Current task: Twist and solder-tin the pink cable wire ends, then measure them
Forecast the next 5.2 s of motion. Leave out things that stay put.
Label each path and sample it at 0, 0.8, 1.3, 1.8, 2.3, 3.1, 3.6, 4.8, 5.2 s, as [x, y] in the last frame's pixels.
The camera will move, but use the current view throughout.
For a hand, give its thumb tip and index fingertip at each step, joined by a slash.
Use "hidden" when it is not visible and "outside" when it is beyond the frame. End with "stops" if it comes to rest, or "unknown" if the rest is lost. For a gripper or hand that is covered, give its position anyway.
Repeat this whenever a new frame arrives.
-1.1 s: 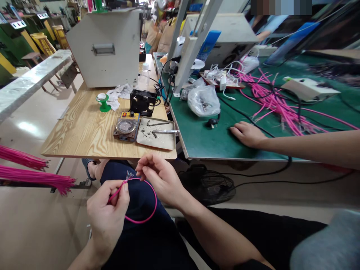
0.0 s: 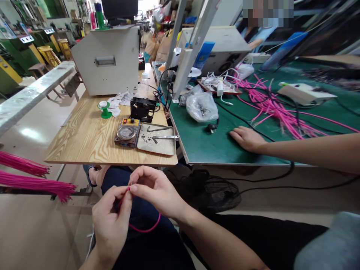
pink cable: [152, 229] [151, 225] [150, 227] [149, 228] [147, 227] [147, 226] [144, 224] [156, 168] [152, 157]
left hand: [129, 191]/[130, 190] [133, 188]/[131, 187] [135, 191]/[130, 187] [132, 192]/[131, 186] [134, 189]/[133, 188] [133, 188]/[131, 188] [127, 184]/[124, 184] [165, 184]/[154, 159] [166, 183]/[161, 164]
right hand: [128, 194]/[133, 184] [128, 186]/[135, 183] [127, 186]/[134, 184] [129, 186]/[135, 183] [136, 182]/[134, 173] [136, 178]/[136, 184] [138, 183]/[132, 182] [134, 130]/[138, 132] [134, 134]/[135, 134]

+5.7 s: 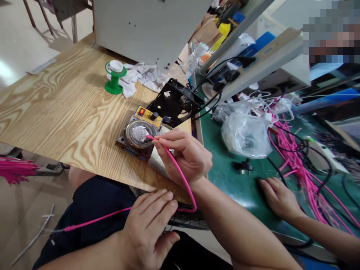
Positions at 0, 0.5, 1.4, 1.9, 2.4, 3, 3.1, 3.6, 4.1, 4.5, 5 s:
pink cable: [186, 211] [186, 209] [188, 209] [199, 214] hidden hidden hidden hidden hidden hidden hidden
right hand: [155, 141]/[157, 148] [155, 143]/[157, 148] [155, 143]/[159, 147] [167, 136]/[176, 142] outside unknown

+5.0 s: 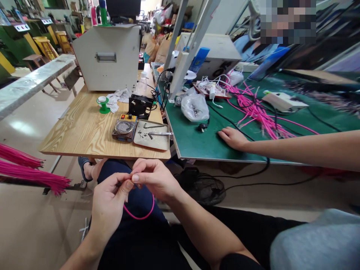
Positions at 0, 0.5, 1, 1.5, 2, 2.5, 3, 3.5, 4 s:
pink cable: [151, 212] [152, 214] [153, 211] [152, 211] [151, 212] [153, 210] [159, 210] [157, 210] [157, 208]
left hand: [133, 178]/[133, 178] [130, 172]/[130, 172] [131, 173]/[132, 173] [131, 174]/[130, 176] [129, 173]/[129, 177] [134, 165]/[134, 170] [144, 164]/[141, 165] [141, 163]/[139, 166] [140, 162]/[138, 165]
right hand: [132, 179]/[134, 174] [131, 180]/[131, 169] [132, 177]/[135, 172] [131, 177]/[134, 174] [129, 177]/[133, 175] [133, 170]/[135, 164] [142, 165]/[144, 162] [140, 165]/[141, 161] [150, 156]/[142, 154]

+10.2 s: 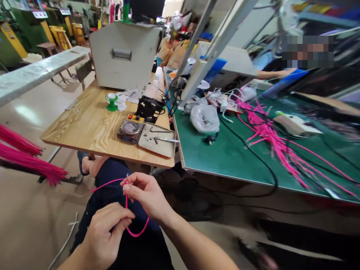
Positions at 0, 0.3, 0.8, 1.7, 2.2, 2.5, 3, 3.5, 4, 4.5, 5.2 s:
pink cable: [146, 225] [136, 228] [140, 221] [142, 219] [143, 221] [139, 224] [139, 224] [150, 221] [146, 203] stops
yellow tape measure: hidden hidden hidden hidden hidden hidden hidden [239, 158] [228, 158] [177, 196] [163, 195]
left hand: [127, 215]/[132, 221] [114, 195]/[111, 195] [125, 195]/[122, 191] [121, 198]/[123, 191] [121, 195]/[121, 193] [122, 194]/[118, 192] [124, 195]/[120, 193] [125, 192]/[119, 193] [122, 186]/[122, 186] [127, 187]/[126, 187] [111, 191]/[103, 189]
right hand: [122, 189]/[122, 186] [114, 194]/[112, 191] [119, 193]/[122, 187] [118, 198]/[122, 189] [125, 185]/[123, 180] [125, 190]/[125, 185] [122, 193]/[124, 190] [138, 184]/[138, 190] [225, 162]/[217, 152] [172, 200]/[169, 184] [156, 199]/[159, 197]

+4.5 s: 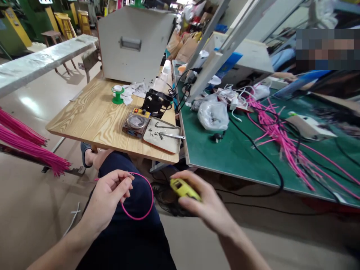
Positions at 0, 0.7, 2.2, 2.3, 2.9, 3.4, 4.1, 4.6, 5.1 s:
yellow tape measure: [184, 190] [171, 188] [182, 176] [177, 173] [187, 175] [193, 176] [190, 175] [193, 179] [195, 182]
left hand: [133, 178]/[131, 179] [117, 181]/[108, 180] [122, 183]/[117, 186] [119, 182]/[114, 184] [103, 178]/[102, 168] [136, 190]/[142, 192] [133, 186]/[139, 187] [129, 186]/[136, 191] [130, 185]/[134, 191]
right hand: [178, 193]/[175, 178] [160, 192]/[163, 191] [166, 182]/[170, 177] [163, 183]/[165, 179] [167, 179]/[168, 178] [169, 182]/[168, 180] [169, 182]/[170, 180] [169, 186]/[166, 183] [170, 189]/[169, 185]

